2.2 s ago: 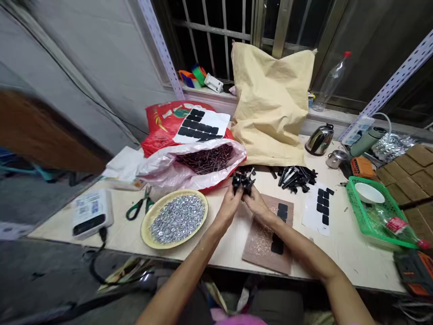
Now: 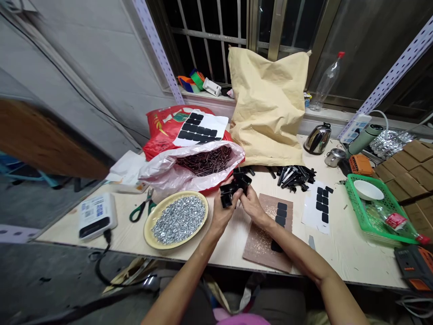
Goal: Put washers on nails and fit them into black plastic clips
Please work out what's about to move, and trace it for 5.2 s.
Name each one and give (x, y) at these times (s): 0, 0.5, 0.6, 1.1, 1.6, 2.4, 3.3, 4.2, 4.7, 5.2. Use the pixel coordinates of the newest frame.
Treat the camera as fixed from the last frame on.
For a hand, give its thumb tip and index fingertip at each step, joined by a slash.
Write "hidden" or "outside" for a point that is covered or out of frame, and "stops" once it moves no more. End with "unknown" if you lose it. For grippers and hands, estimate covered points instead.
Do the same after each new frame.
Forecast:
bunch of black plastic clips with nails: (234, 189) (227, 190) (227, 191) (224, 190) (232, 200) (213, 191) stops
black plastic clip with nail: hidden hidden hidden hidden hidden (239, 196) (236, 199) (209, 201) (209, 198) (232, 198)
left hand: (244, 190)/(236, 179) (233, 187)/(226, 174) (236, 191)/(230, 177) (230, 189)/(225, 184) (238, 192)/(236, 195) (179, 215)/(183, 214) (187, 211)/(188, 217) (175, 199)/(176, 204) (172, 197)/(177, 202) (187, 201)/(187, 203)
right hand: (237, 190)/(232, 179) (234, 195)/(229, 181) (233, 200)/(227, 182) (232, 201)/(226, 183) (232, 197)/(235, 196) (243, 217)/(245, 222) (229, 211)/(227, 214) (192, 205)/(183, 203) (194, 203)/(182, 200) (202, 200)/(201, 204)

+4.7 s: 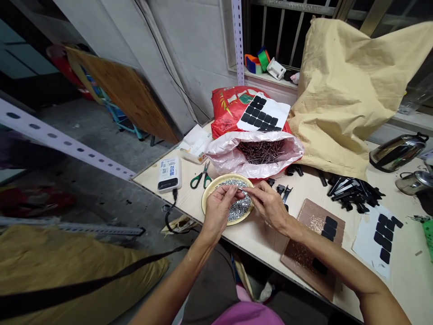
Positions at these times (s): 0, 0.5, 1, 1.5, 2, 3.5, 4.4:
black plastic clip with nail: (260, 193) (283, 200) (284, 199) (283, 201) (289, 211) (354, 264) (341, 244)
left hand: (239, 187)/(237, 190) (249, 194)/(243, 192) (251, 195)/(247, 195) (253, 196)/(248, 195) (265, 200)/(258, 198) (351, 252)/(331, 241) (324, 231)/(308, 223)
right hand: (250, 195)/(240, 189) (258, 195)/(254, 197) (255, 196)/(256, 199) (256, 197)/(259, 200) (263, 203)/(265, 200) (346, 253)/(334, 245) (326, 233)/(315, 230)

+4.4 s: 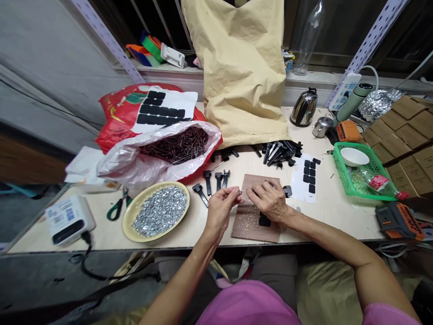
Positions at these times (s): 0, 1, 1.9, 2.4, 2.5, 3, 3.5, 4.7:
black plastic clip with nail: (272, 192) (272, 191) (270, 195) (271, 199) (271, 198) (280, 197) (276, 200) (277, 200)
left hand: (242, 189)/(237, 189) (244, 188)/(239, 188) (252, 190)/(249, 190) (249, 197)/(250, 195) (247, 196)/(250, 196) (255, 195)/(258, 196) (258, 189)/(253, 191) (250, 192)/(245, 196)
right hand: (251, 189)/(247, 192) (246, 190)/(251, 191) (258, 193)/(252, 193) (260, 194)/(256, 194) (260, 194)/(256, 194) (273, 193)/(267, 191) (265, 196)/(258, 194) (258, 194)/(257, 198)

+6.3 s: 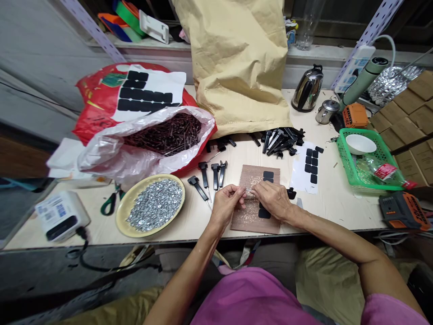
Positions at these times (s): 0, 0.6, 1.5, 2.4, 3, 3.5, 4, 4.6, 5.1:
black plastic clip with nail: (276, 192) (276, 189) (263, 189) (269, 188) (286, 184) (291, 178) (292, 201) (290, 179) (251, 257)
left hand: (249, 187)/(244, 194) (252, 185)/(245, 190) (251, 186)/(244, 188) (236, 177)/(241, 182) (240, 184)/(241, 176) (248, 192)/(249, 179) (248, 192)/(249, 179) (249, 192)/(249, 180) (223, 181)/(218, 180)
right hand: (252, 189)/(256, 194) (252, 187)/(253, 191) (248, 183)/(250, 182) (255, 184)/(253, 185) (276, 180)/(275, 183) (282, 179)/(281, 183) (278, 199)/(277, 204) (278, 176)/(278, 184) (241, 235)/(238, 244)

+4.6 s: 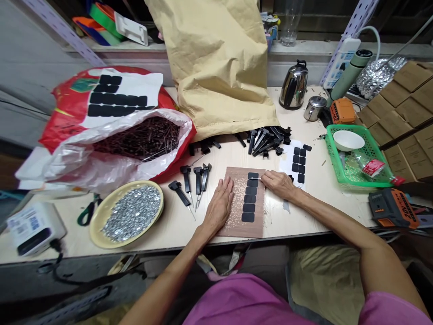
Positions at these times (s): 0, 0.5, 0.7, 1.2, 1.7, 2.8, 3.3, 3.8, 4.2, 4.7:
black plastic clip with nail: (276, 180) (237, 262) hidden hidden hidden hidden hidden hidden hidden hidden
black plastic clip with nail: (205, 177) (205, 177) (205, 177) (201, 167) (202, 165) (162, 192) (192, 190) (200, 183) (206, 187) (201, 191)
left hand: (233, 194)/(235, 182) (206, 184)/(202, 183) (201, 183)/(201, 183) (139, 201)/(146, 200) (144, 201)/(146, 206) (114, 192)/(132, 194) (132, 193)/(140, 195) (144, 194)/(157, 193) (153, 193)/(159, 194) (162, 193)/(163, 195)
right hand: (262, 177)/(264, 185) (228, 239)/(224, 249) (221, 247)/(214, 260) (200, 185)/(195, 189) (200, 184)/(208, 187) (147, 194)/(126, 195) (164, 194)/(163, 193) (167, 189)/(177, 192) (171, 193)/(180, 193) (178, 194)/(181, 195)

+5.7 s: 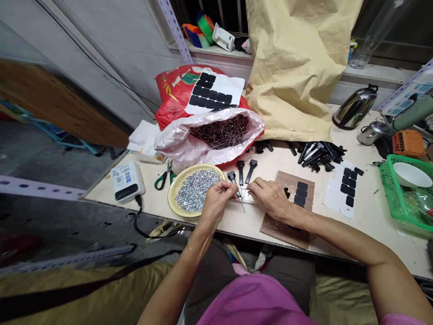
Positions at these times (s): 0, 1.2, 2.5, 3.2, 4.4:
black plastic clip with nail: (272, 191) (318, 193) (323, 200) (267, 259) hidden
black plastic clip with nail: (250, 172) (250, 172) (250, 172) (250, 172) (264, 195)
left hand: (241, 186)/(234, 189) (270, 195)/(269, 180) (278, 203)/(281, 190) (248, 188)/(244, 189) (210, 182)/(213, 185)
right hand: (249, 190)/(249, 191) (306, 190)/(301, 189) (312, 192)/(309, 195) (262, 233)/(258, 241) (249, 194)/(244, 194)

